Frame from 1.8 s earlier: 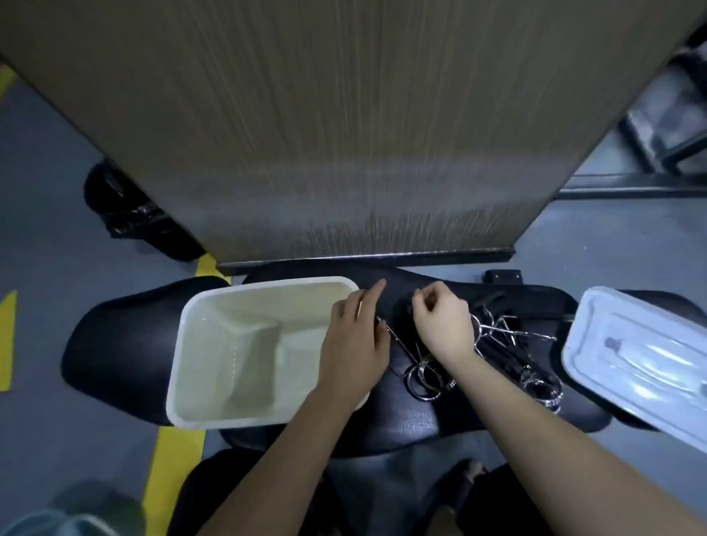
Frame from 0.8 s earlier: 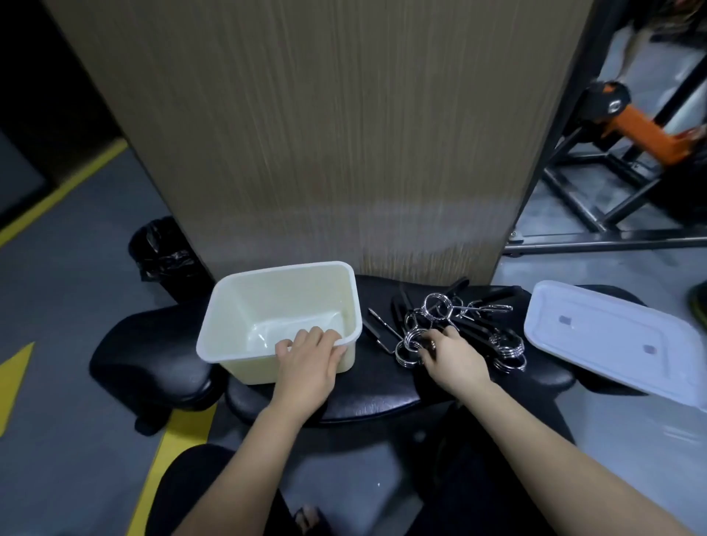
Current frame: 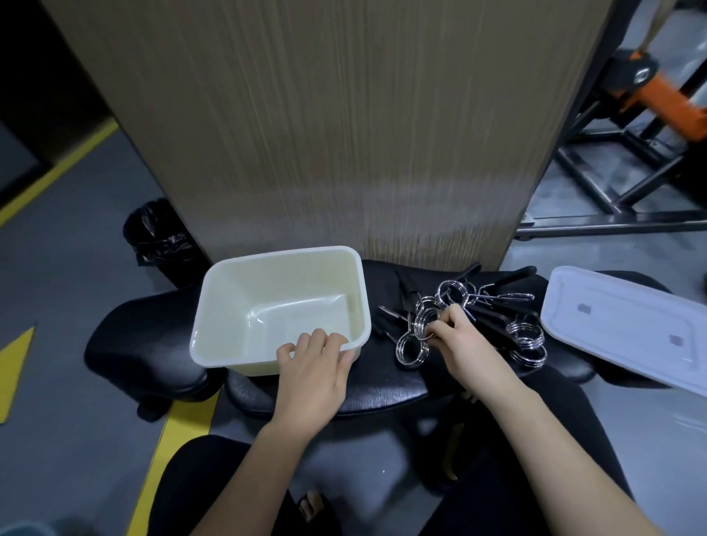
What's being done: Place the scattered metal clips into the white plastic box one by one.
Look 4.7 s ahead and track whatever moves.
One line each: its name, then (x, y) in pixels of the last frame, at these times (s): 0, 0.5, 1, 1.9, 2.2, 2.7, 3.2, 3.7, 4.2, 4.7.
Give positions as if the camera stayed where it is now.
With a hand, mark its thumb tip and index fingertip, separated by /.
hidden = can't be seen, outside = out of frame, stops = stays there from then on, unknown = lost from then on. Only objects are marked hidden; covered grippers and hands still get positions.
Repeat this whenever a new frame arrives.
metal spring clip with one black grip: (418, 314) (430, 310) (447, 320) (478, 278) (407, 282) (326, 287) (337, 306) stops
left hand: (342, 350)/(334, 353) (341, 336)/(336, 340) (349, 338)/(345, 339) (394, 331)/(386, 293) (360, 311)/(374, 291) (288, 304)/(295, 307) (314, 314)/(315, 320) (331, 302)/(330, 296) (405, 327)/(389, 295) (397, 327)/(388, 296)
right hand: (429, 341)/(429, 336) (450, 322)/(447, 316) (455, 321)/(464, 300) (530, 288)/(532, 281) (458, 288)/(458, 281) (390, 293)/(392, 273) (396, 292)/(391, 271) (406, 296)/(399, 280) (480, 332)/(458, 299) (450, 340)/(445, 328)

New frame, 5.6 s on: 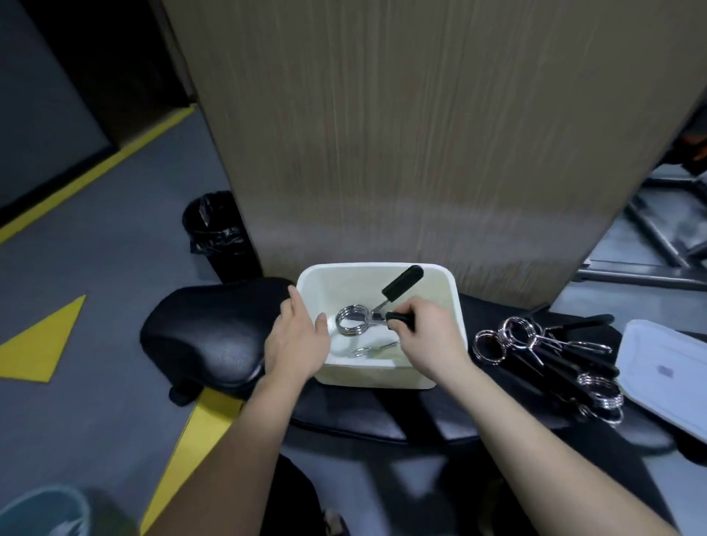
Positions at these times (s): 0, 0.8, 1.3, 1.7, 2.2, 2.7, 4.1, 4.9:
metal spring clip with black grips: (378, 309) (357, 331) (361, 341) stops
metal spring clip with one black grip: (544, 341) (544, 341) (544, 341) (544, 341) (539, 330) (533, 328) (354, 329) (364, 334)
left hand: (320, 311)/(287, 286) (319, 317)/(292, 284) (343, 312)/(329, 287) (485, 344)/(449, 348) (476, 344)/(441, 362) (477, 367)/(447, 367) (305, 322)/(292, 283) (306, 326)/(296, 281)
right hand: (394, 319)/(395, 318) (363, 336)/(372, 329) (490, 326)/(491, 317) (544, 374)/(549, 361) (541, 358)/(541, 351) (521, 354)/(524, 347) (366, 345)/(362, 345) (371, 327)/(382, 340)

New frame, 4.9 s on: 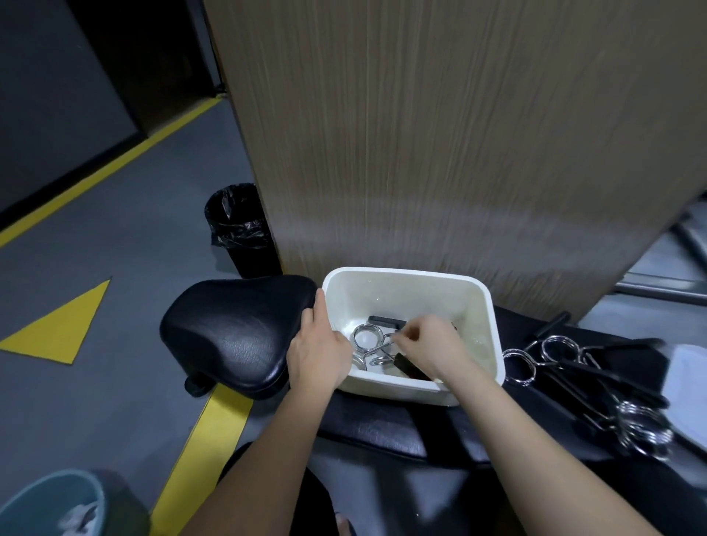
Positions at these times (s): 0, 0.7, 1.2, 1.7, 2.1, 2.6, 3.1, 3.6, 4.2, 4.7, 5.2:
metal spring clip with black grips: (539, 361) (539, 361) (539, 360) (535, 331) (546, 315) (440, 327) (428, 280) (427, 341) (433, 349) (429, 358) (438, 362)
left hand: (329, 332)/(320, 284) (489, 349)/(470, 353) (511, 362)/(467, 385) (519, 368)/(467, 383) (444, 316)/(430, 333) (394, 328)/(423, 266) (408, 315)/(397, 312) (407, 355)/(398, 348) (420, 356)/(404, 362) (400, 373)/(412, 380) (423, 333)/(411, 347)
right hand: (395, 336)/(406, 351) (589, 381)/(589, 366) (588, 381)/(584, 368) (582, 361)/(581, 353) (592, 363)/(593, 353) (507, 346)/(491, 327) (514, 325)/(512, 308) (510, 330)/(477, 340) (501, 330)/(477, 346) (500, 329)/(481, 350) (502, 328)/(477, 343)

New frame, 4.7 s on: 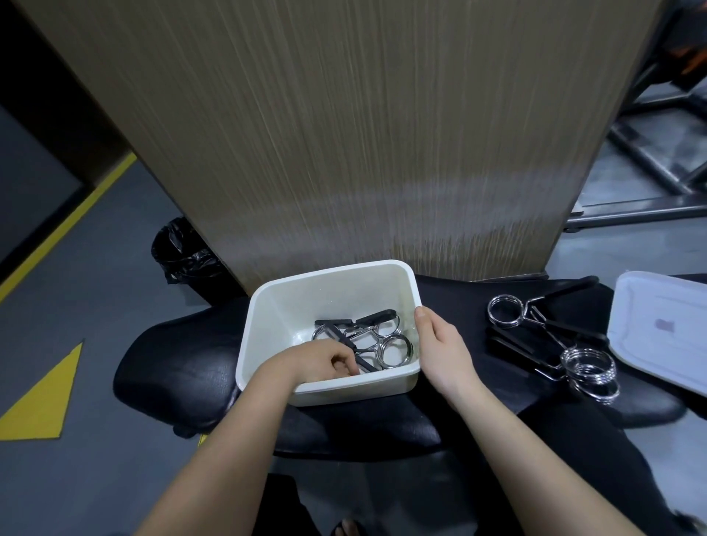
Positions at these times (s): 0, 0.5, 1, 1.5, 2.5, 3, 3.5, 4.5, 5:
metal spring clip with black grips: (369, 353) (371, 357) (344, 352) (344, 352) (344, 352) (344, 352) (344, 352) (344, 352) hidden
metal spring clip with black grips: (531, 309) (531, 309) (530, 310) (531, 309) (483, 305) (350, 298) (312, 343) (320, 353) (320, 353)
left hand: (342, 375)/(355, 380) (351, 332)/(343, 349) (455, 344)/(414, 357) (431, 352)/(411, 341) (427, 349)/(403, 364) (250, 330)/(254, 332) (242, 328)/(250, 342) (247, 332)/(253, 352) (333, 334)/(322, 320)
right hand: (422, 309)/(409, 335) (423, 308)/(405, 329) (515, 317)/(506, 307) (561, 329)/(555, 319) (519, 341)/(514, 327) (383, 321)/(377, 307) (331, 351)/(326, 342) (357, 314)/(360, 320) (456, 360)/(451, 326)

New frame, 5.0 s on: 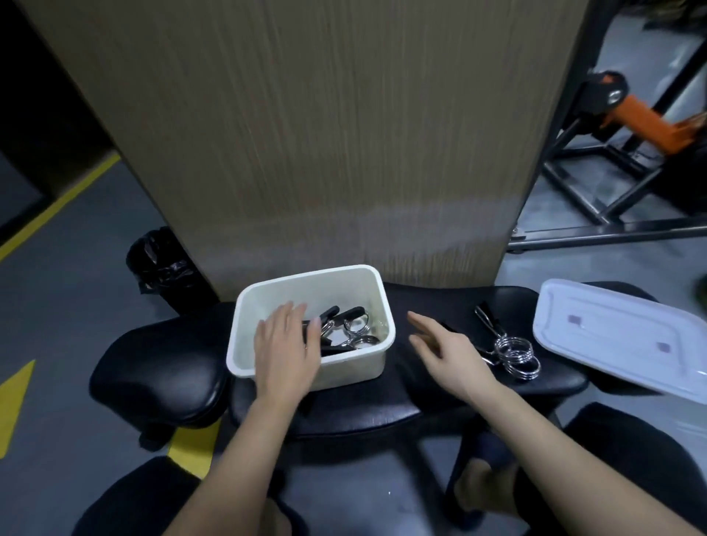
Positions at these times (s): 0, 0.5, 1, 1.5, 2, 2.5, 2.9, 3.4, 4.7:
metal spring clip with black grips: (500, 343) (494, 339) (472, 314) (445, 311) (400, 289) (311, 318) (338, 330) stops
metal spring clip with one black grip: (509, 361) (509, 361) (509, 361) (509, 361) (509, 361) (509, 361) (509, 361) (509, 361) (486, 341)
left hand: (313, 320)/(303, 311) (409, 342)/(394, 328) (414, 342)/(402, 305) (403, 327)/(397, 306) (354, 326)/(360, 317) (283, 337)/(283, 336) (317, 354)/(320, 349) (321, 347)/(324, 347) (398, 344)/(370, 355)
right hand: (413, 341)/(409, 315) (490, 362)/(520, 333) (474, 330)/(483, 323) (462, 345)/(467, 306) (419, 322)/(430, 280) (382, 303)/(364, 304) (385, 302)/(366, 304) (383, 302)/(364, 302) (445, 339)/(445, 331)

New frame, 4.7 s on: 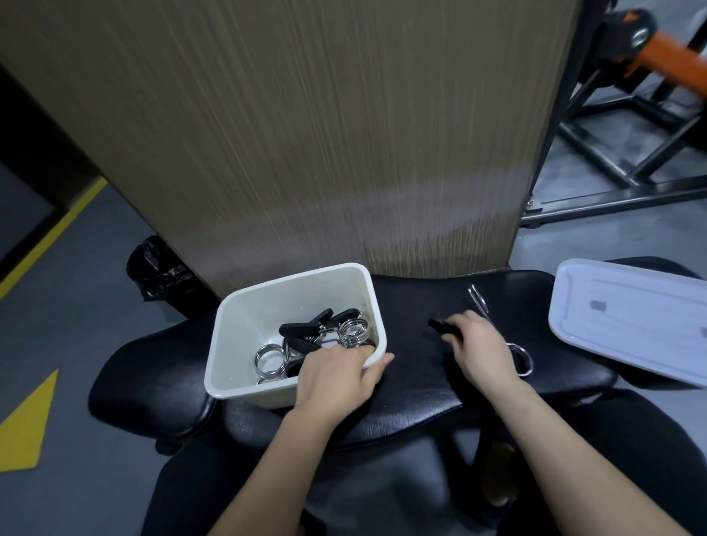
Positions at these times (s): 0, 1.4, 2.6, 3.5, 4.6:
white plastic box: (296, 334) (296, 334) (296, 334) (302, 336) (347, 331)
metal spring clip with one black grip: (493, 340) (474, 298) (277, 302) (268, 333) (308, 338)
left hand: (388, 354)/(360, 365) (388, 356)/(358, 366) (227, 334)/(205, 322) (236, 332)/(209, 319) (274, 345)/(257, 318)
right hand: (447, 338)/(447, 329) (494, 314)/(488, 328) (335, 306)/(329, 295) (350, 291)/(363, 261) (313, 304)/(314, 319)

